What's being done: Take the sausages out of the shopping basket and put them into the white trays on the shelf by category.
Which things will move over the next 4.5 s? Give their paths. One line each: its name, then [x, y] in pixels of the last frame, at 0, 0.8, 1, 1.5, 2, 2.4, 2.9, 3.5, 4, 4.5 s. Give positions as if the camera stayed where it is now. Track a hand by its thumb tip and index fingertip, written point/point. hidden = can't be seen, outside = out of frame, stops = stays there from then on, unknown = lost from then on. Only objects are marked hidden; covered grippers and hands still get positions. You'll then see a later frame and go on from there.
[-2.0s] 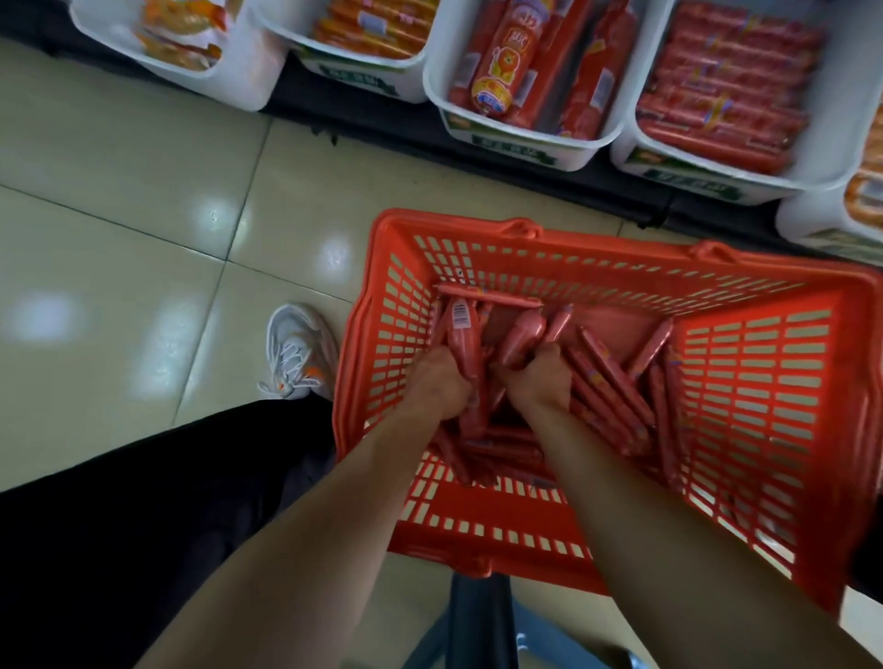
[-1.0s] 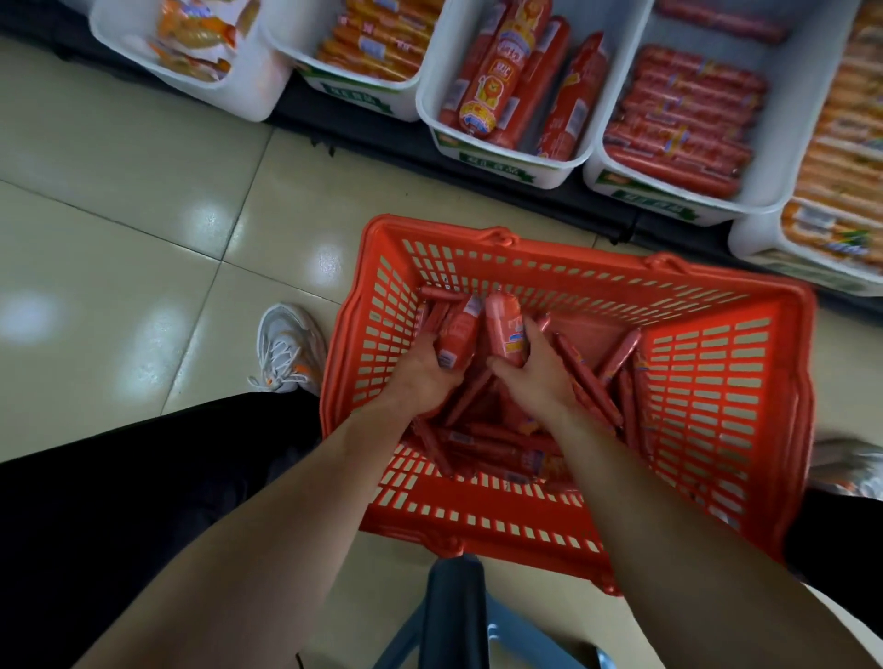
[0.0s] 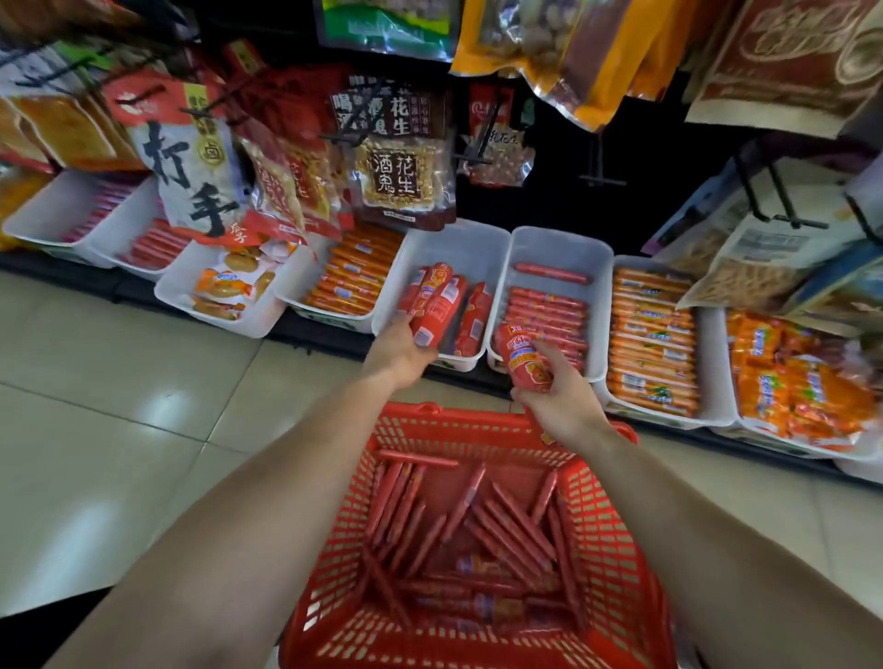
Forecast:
thick red sausage: [526, 363] [479, 312] [472, 312] stops
bunch of thin red sausages: [396, 503] [396, 503] [396, 503] [396, 503] [396, 503] [425, 498] [425, 509] [449, 495] [465, 389] [471, 277]
bunch of thin red sausages: [513, 535] [513, 535] [513, 535] [513, 535] [513, 535] [485, 514] [482, 534] [515, 502] [587, 365] [539, 310]
left hand: [438, 353]/[419, 323] [397, 341]/[395, 331] [404, 380]/[405, 374] [443, 531]/[425, 508] [435, 524]/[386, 470] [436, 538]/[401, 484] [436, 550]/[408, 512] [442, 535]/[431, 489] [460, 435]/[445, 385] [483, 315]/[471, 281]
right hand: [512, 390]/[534, 339] [456, 333]/[479, 310] [484, 377]/[491, 359] [528, 532]/[550, 494] [475, 559]/[523, 497] [484, 554]/[503, 515] [477, 573]/[489, 530] [516, 550]/[523, 513] [574, 413]/[588, 376] [539, 351]/[544, 312]

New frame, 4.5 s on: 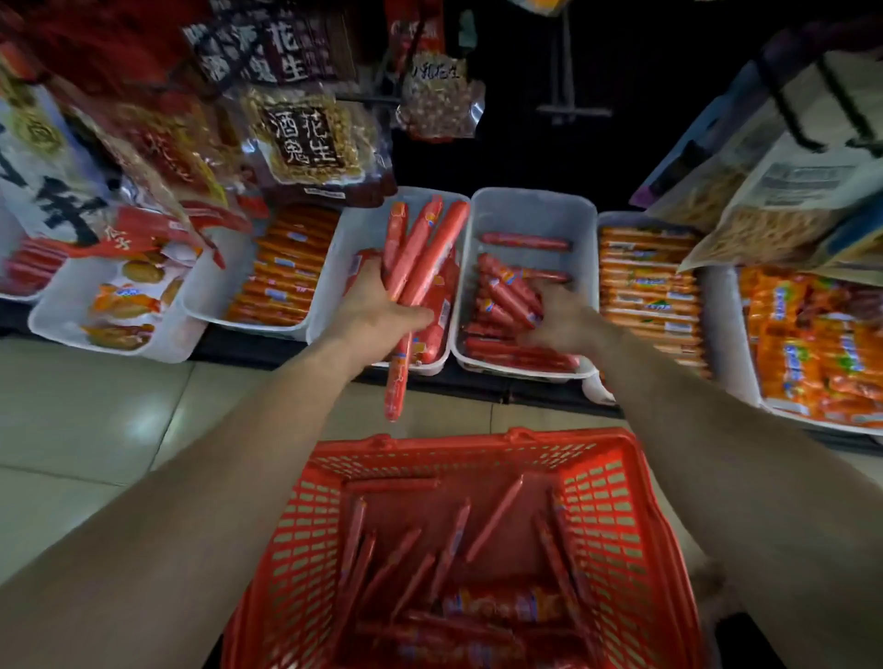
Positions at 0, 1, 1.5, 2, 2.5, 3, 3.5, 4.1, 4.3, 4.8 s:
thick red sausage: [469, 648] [469, 648] [469, 648] [469, 648] [469, 648] [469, 648] [469, 648] [466, 633] [465, 635] [425, 597]
thick red sausage: [505, 604] [505, 604] [505, 604] [505, 604] [505, 604] [505, 604] [505, 604] [485, 584] [489, 579] [501, 549]
bunch of thin red sausages: [414, 269] [511, 323] [517, 320] [521, 307] stops
bunch of thin red sausages: [510, 295] [523, 349] [518, 344] stops
left hand: [435, 317]/[416, 273] [492, 335]/[501, 311] [503, 318]/[512, 299] [436, 508]/[435, 496] outside/[416, 628] outside/[434, 589] [411, 581]/[398, 542] [449, 659]/[447, 593] outside/[447, 602] [411, 630]/[396, 571]
right hand: [515, 347]/[518, 296] [544, 332]/[544, 303] [542, 331]/[541, 306] [519, 492]/[506, 462] [496, 661]/[512, 598] [493, 666]/[503, 572] [491, 644]/[499, 572] [493, 634]/[510, 565] [496, 632]/[519, 568] [502, 588]/[524, 563]

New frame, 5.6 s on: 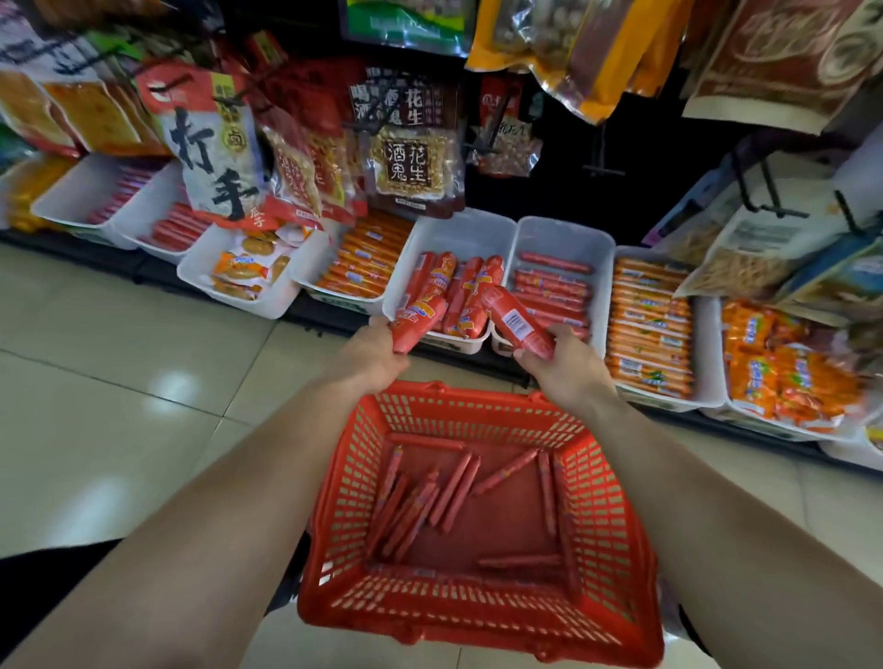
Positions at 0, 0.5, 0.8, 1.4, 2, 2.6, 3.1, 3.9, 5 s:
thick red sausage: [418, 321] [416, 272] stops
thick red sausage: [517, 321] [465, 270] [440, 311] stops
bunch of thin red sausages: [406, 513] [406, 513] [406, 513] [406, 513] [422, 489] [430, 488] [426, 486] [427, 490] [446, 481]
bunch of thin red sausages: hidden hidden hidden hidden [523, 471] [496, 481] [471, 481] [463, 488] [515, 489]
left hand: [405, 357]/[386, 332] [410, 291]/[401, 273] [388, 331]/[386, 318] [435, 531]/[413, 476] [432, 519]/[394, 465] [437, 512]/[412, 486] [428, 504]/[410, 486] [438, 511]/[422, 491] [465, 498]/[451, 481]
right hand: [517, 350]/[539, 335] [462, 291]/[481, 272] [465, 338]/[473, 319] [549, 515]/[561, 473] [490, 485]/[541, 465] [484, 498]/[504, 485] [445, 482]/[492, 476] [447, 496]/[467, 492] [496, 492]/[513, 496]

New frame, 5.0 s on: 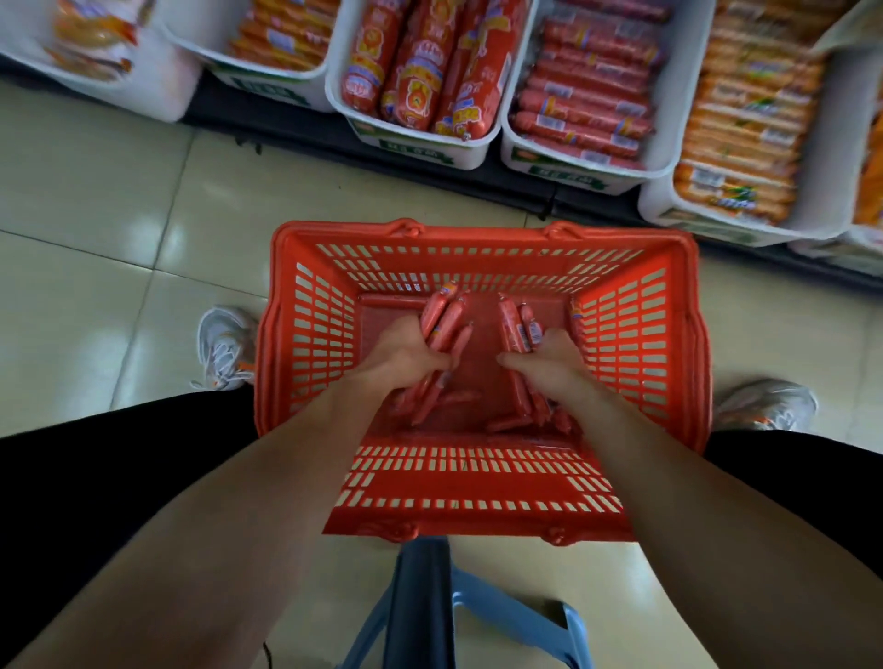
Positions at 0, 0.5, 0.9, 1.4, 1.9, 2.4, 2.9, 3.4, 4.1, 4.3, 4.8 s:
bunch of thin red sausages: [436, 345] [448, 279] [444, 121] [445, 22] [609, 50] [598, 67] [596, 61] [577, 46] [588, 82] stops
bunch of thin red sausages: [524, 352] [611, 283] [690, 32] [560, 105] [597, 128] [586, 122] [588, 120] [590, 126] [576, 131] [585, 125] [585, 125]
left hand: [460, 366]/[444, 344] [492, 324]/[463, 266] [496, 146]/[478, 87] [493, 36]/outside [623, 82]/[635, 7] [567, 112]/[583, 65] [572, 85]/[580, 64] [577, 80]/[577, 72] [569, 75]/[586, 35] [567, 82]/[580, 36] [463, 322]/[459, 302]
right hand: [500, 357]/[521, 361] [580, 311]/[613, 309] [651, 67]/[680, 33] [558, 146]/[567, 92] [696, 89]/[729, 40] [601, 116]/[606, 87] [630, 124]/[633, 82] [600, 36]/outside [596, 95]/[609, 54] [602, 112]/[614, 76] [596, 304]/[606, 262]

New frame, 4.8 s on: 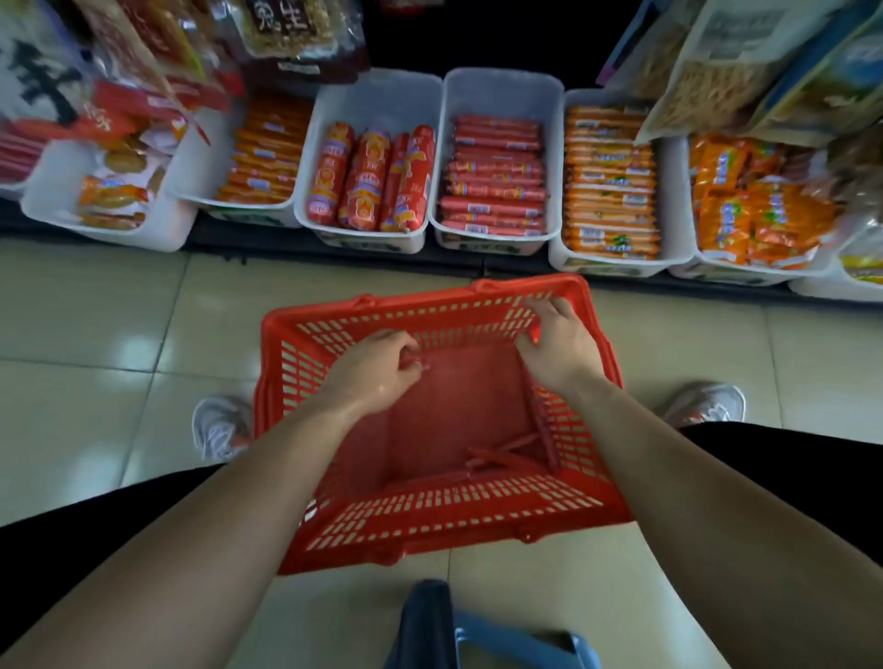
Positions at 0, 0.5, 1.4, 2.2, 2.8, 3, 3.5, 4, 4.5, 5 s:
bunch of thin red sausages: hidden hidden [428, 486] [410, 449] [398, 403] [402, 385] [414, 383] [414, 398] [404, 387] [378, 314]
bunch of thin red sausages: [508, 455] [488, 450] [485, 465] [475, 462] [467, 469] [468, 448] [481, 393] [474, 408] [466, 386] [484, 316]
red plastic shopping basket: [444, 421] [444, 421] [444, 421] [462, 444] [462, 443] [462, 443] [467, 458] [464, 440] stops
left hand: [419, 367]/[415, 352] [406, 464]/[390, 420] [421, 491]/[418, 479] [414, 444]/[408, 457] [392, 421]/[387, 402] [388, 401]/[386, 384] [399, 408]/[393, 368] [411, 432]/[394, 399] [405, 419]/[395, 402] [384, 364]/[373, 337]
right hand: [520, 336]/[523, 304] [495, 444]/[538, 404] [497, 492]/[493, 470] [479, 491]/[490, 446] [482, 493]/[481, 450] [496, 462]/[490, 437] [510, 399]/[503, 377] [479, 434]/[489, 401] [473, 420]/[483, 389] [493, 370]/[499, 320]

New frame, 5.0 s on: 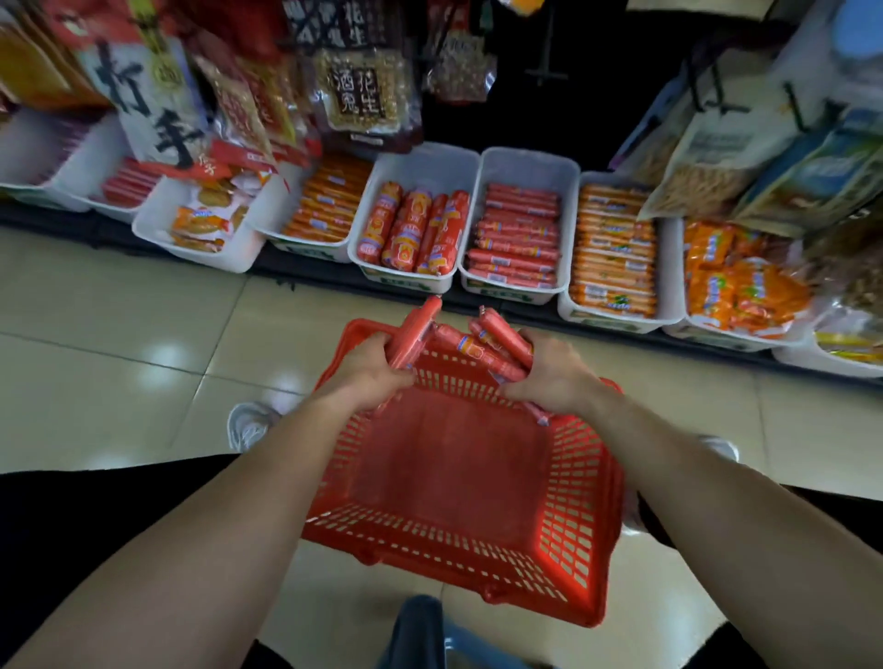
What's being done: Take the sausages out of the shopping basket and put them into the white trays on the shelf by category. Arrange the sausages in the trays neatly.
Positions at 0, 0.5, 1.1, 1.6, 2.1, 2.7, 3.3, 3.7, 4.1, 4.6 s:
bunch of thin red sausages: [411, 338] [436, 213] [482, 208] [518, 211] [518, 212] [517, 212] [525, 206] [517, 204] [515, 209] [515, 197]
bunch of thin red sausages: [497, 348] [511, 223] [508, 255] [509, 260] [510, 265] [510, 265] [503, 261] [504, 262] [508, 261] [512, 257]
left hand: [411, 379]/[405, 356] [427, 248]/[423, 221] [472, 236]/[472, 211] [519, 220]/[524, 187] [503, 211]/[513, 180] [500, 219]/[503, 216] [501, 212]/[509, 203] [492, 224]/[499, 206] [501, 213]/[503, 186] [491, 212]/[500, 174]
right hand: [500, 392]/[509, 353] [520, 259]/[527, 214] [522, 250]/[529, 227] [519, 245]/[537, 201] [532, 230]/[542, 197] [529, 223]/[522, 217] [499, 263]/[509, 225] [503, 264]/[503, 213] [519, 241]/[524, 205] [521, 222]/[521, 197]

